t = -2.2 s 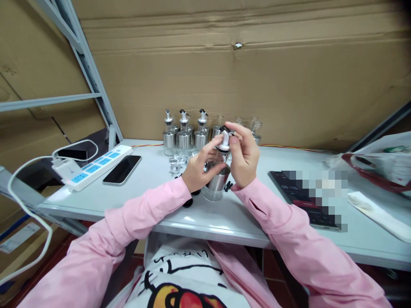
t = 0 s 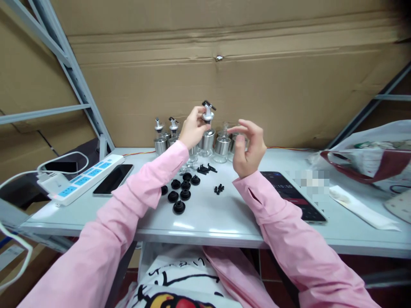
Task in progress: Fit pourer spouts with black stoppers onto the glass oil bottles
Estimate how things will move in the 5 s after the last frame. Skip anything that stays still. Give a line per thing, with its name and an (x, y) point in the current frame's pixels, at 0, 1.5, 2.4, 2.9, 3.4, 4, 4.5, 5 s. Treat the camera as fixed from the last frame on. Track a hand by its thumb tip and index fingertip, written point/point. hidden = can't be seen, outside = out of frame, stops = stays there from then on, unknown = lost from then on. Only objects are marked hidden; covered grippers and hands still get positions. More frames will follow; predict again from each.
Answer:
assembled pourer spout with black cap: (208, 112) (210, 124) stops
left hand: (209, 127)/(209, 111) (179, 158)/(179, 149) (180, 172)/(188, 162) (187, 170)/(190, 164) (187, 170)/(190, 165) (187, 170)/(189, 162) (187, 170)/(190, 165) (188, 165)/(189, 160)
right hand: (240, 136)/(237, 122) (228, 142)/(224, 133) (203, 164)/(200, 163) (198, 173)/(190, 171) (200, 163)/(195, 164) (197, 167)/(192, 163) (203, 163)/(197, 156) (201, 159)/(197, 155)

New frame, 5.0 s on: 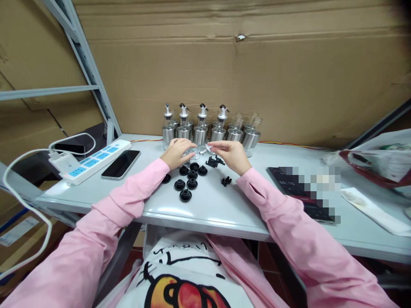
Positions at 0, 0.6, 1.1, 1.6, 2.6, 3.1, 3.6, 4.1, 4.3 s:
silver pourer spout body: (207, 148) (204, 157) (204, 162) (209, 161) (209, 174) (210, 173) (209, 170) stops
small black plug: hidden hidden hidden hidden hidden (220, 179) (214, 169) stops
left hand: (196, 155)/(197, 150) (199, 150)/(198, 157) (204, 155)/(200, 164) (213, 186)/(195, 171) (215, 184)/(197, 174) stops
right hand: (211, 149)/(206, 145) (204, 167)/(207, 164) (205, 175)/(212, 174) (208, 169)/(216, 176) (223, 180)/(220, 178) (221, 181)/(218, 179) (210, 179)/(211, 179) stops

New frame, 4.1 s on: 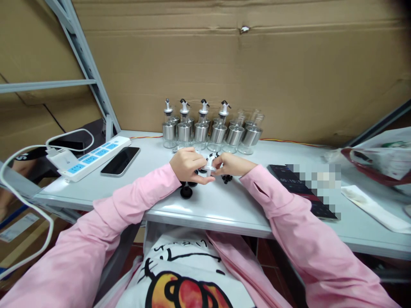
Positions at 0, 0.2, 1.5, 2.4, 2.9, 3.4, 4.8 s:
silver pourer spout body: (210, 167) (210, 166) (209, 164) (210, 164) (209, 163) (209, 164) (218, 149)
small black plug: (215, 167) (214, 166) (214, 155) (214, 155) (215, 155) (214, 156) hidden
left hand: (215, 180)/(197, 170) (215, 179)/(197, 170) (216, 180)/(197, 171) (215, 180)/(197, 171) (214, 179)/(198, 170) (214, 180)/(199, 171) (203, 167)/(205, 162)
right hand: (212, 175)/(213, 177) (211, 178)/(214, 178) (217, 153)/(215, 154) (216, 151)/(212, 153) (216, 150)/(208, 157) (215, 153)/(206, 159) (218, 137)/(217, 144)

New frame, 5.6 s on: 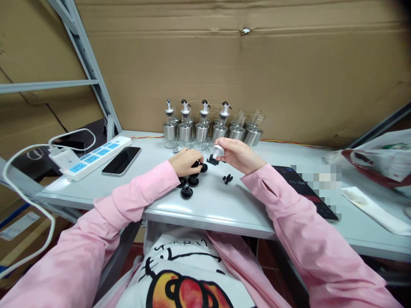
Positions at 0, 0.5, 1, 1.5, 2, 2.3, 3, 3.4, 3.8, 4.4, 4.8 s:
round black stopper: (204, 168) (209, 160) (212, 159) (211, 162) (213, 164) (214, 163) (213, 154) (213, 154) (212, 157) (208, 160) (209, 160)
left hand: (201, 167)/(201, 165) (206, 162)/(207, 160) (208, 163)/(207, 162) (207, 163)/(205, 164) (208, 162)/(210, 161) (209, 165)/(211, 163) (204, 156)/(207, 155) (205, 156)/(206, 155) (204, 158)/(207, 153) (201, 165)/(211, 154) (202, 165)/(210, 156)
right hand: (217, 141)/(216, 145) (216, 143)/(216, 147) (220, 140)/(219, 144) (216, 143)/(218, 147) (216, 145)/(218, 148) (217, 143)/(218, 147) (221, 135)/(222, 141) (220, 139)/(222, 143) (216, 141)/(219, 146) (212, 146)/(217, 152) (211, 148)/(216, 153)

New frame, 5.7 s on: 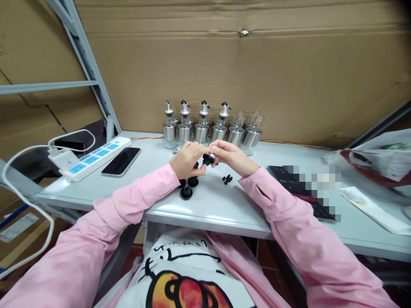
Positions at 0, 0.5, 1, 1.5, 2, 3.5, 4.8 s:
silver pourer spout body: (211, 155) (208, 152) (207, 150) (208, 148) (207, 150) (202, 151) (207, 147)
left hand: (201, 164)/(210, 155) (202, 160)/(209, 150) (206, 156)/(208, 146) (206, 158)/(201, 158) (205, 161)/(202, 159) (201, 161)/(191, 163) (209, 163)/(213, 151)
right hand: (210, 149)/(211, 152) (208, 157)/(208, 152) (208, 160)/(207, 151) (209, 158)/(210, 150) (210, 164)/(213, 151) (210, 162)/(207, 153) (212, 153)/(209, 153)

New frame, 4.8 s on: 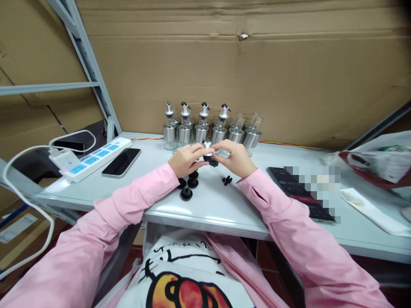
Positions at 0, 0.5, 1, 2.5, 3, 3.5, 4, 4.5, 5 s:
silver pourer spout body: (207, 148) (205, 156) (203, 157) (206, 151) (205, 154) (205, 155) (203, 155) (203, 160) (205, 161)
round black stopper: (208, 157) hidden hidden (202, 158) (202, 162) (202, 163) (201, 163) (201, 167) (202, 169)
black lever cap: hidden (215, 159) (215, 160) (213, 144) (211, 147) (210, 148) (207, 148) (207, 153) (208, 153)
left hand: (209, 164)/(213, 152) (198, 163)/(208, 160) (197, 166)/(206, 160) (204, 162)/(207, 151) (205, 163)/(210, 139) (204, 165)/(208, 143) (208, 167)/(206, 144) (205, 168)/(204, 152) (205, 168)/(205, 154)
right hand: (212, 155)/(209, 154) (218, 160)/(214, 159) (217, 162)/(215, 163) (216, 153)/(217, 156) (214, 154)/(216, 158) (211, 156)/(213, 157) (204, 166)/(208, 153) (207, 161)/(209, 161) (210, 155)/(206, 159)

